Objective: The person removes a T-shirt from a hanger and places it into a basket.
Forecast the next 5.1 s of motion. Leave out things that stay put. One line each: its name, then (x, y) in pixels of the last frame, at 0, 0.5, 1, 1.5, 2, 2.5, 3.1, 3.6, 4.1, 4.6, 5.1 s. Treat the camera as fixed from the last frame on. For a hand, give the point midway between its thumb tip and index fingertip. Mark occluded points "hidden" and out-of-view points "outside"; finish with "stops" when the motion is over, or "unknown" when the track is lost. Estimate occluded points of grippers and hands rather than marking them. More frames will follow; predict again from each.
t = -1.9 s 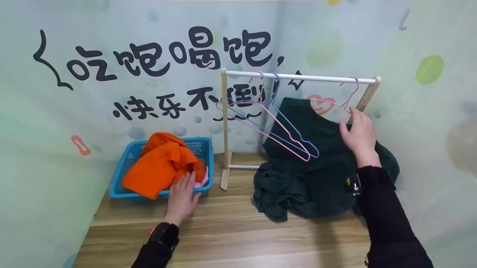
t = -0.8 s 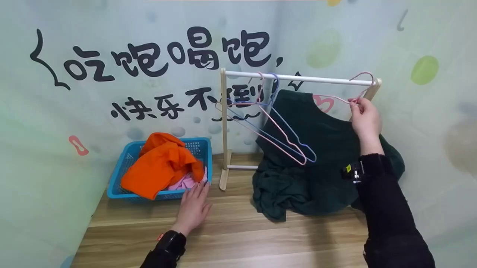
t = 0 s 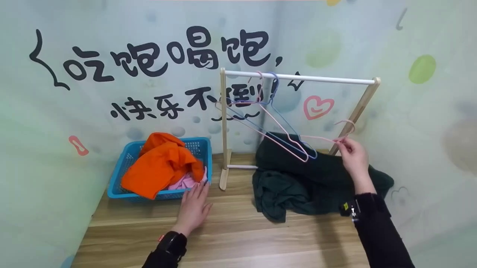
dark green T-shirt: (317, 177) (309, 186) (300, 187) (287, 195) (274, 198) stops
pink wire hanger: (332, 145) (319, 166) (308, 178) (290, 185) (283, 187) (295, 179) (284, 183) (277, 187) (256, 183) (242, 180) (236, 177)
left hand: (210, 187) (217, 186) (228, 183) (237, 179) (237, 186) (220, 181) (232, 179) (229, 187) (205, 189) (189, 188) (186, 188)
right hand: (335, 136) (327, 161) (312, 169) (292, 175) (286, 177) (304, 172) (288, 174) (287, 174) (299, 167) (302, 163) (304, 163)

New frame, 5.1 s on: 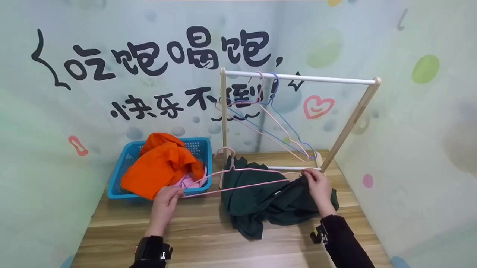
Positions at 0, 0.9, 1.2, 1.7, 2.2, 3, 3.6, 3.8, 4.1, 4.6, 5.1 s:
pink wire hanger: (233, 178) (261, 178) (283, 162) (333, 131) (355, 121) (334, 122) stops
left hand: (183, 187) (208, 181) (213, 183) (223, 193) (234, 200) (252, 203) (247, 206) (245, 207) (243, 209) (242, 209) (236, 194)
right hand: (303, 165) (300, 168) (325, 155) (367, 136) (391, 130) (370, 125) (361, 133) (362, 136) (354, 148) (334, 169) (319, 184)

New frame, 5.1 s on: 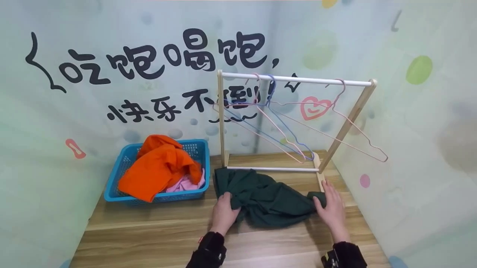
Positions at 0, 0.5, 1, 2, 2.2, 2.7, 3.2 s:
dark green T-shirt: (262, 198) (240, 186) (215, 169) (167, 145) (166, 142) (172, 165) (172, 165)
left hand: (235, 196) (212, 168) (187, 153) (136, 121) (135, 119) (167, 150) (191, 173)
right hand: (317, 184) (314, 187) (310, 187) (278, 189) (273, 189) (268, 186) (263, 190)

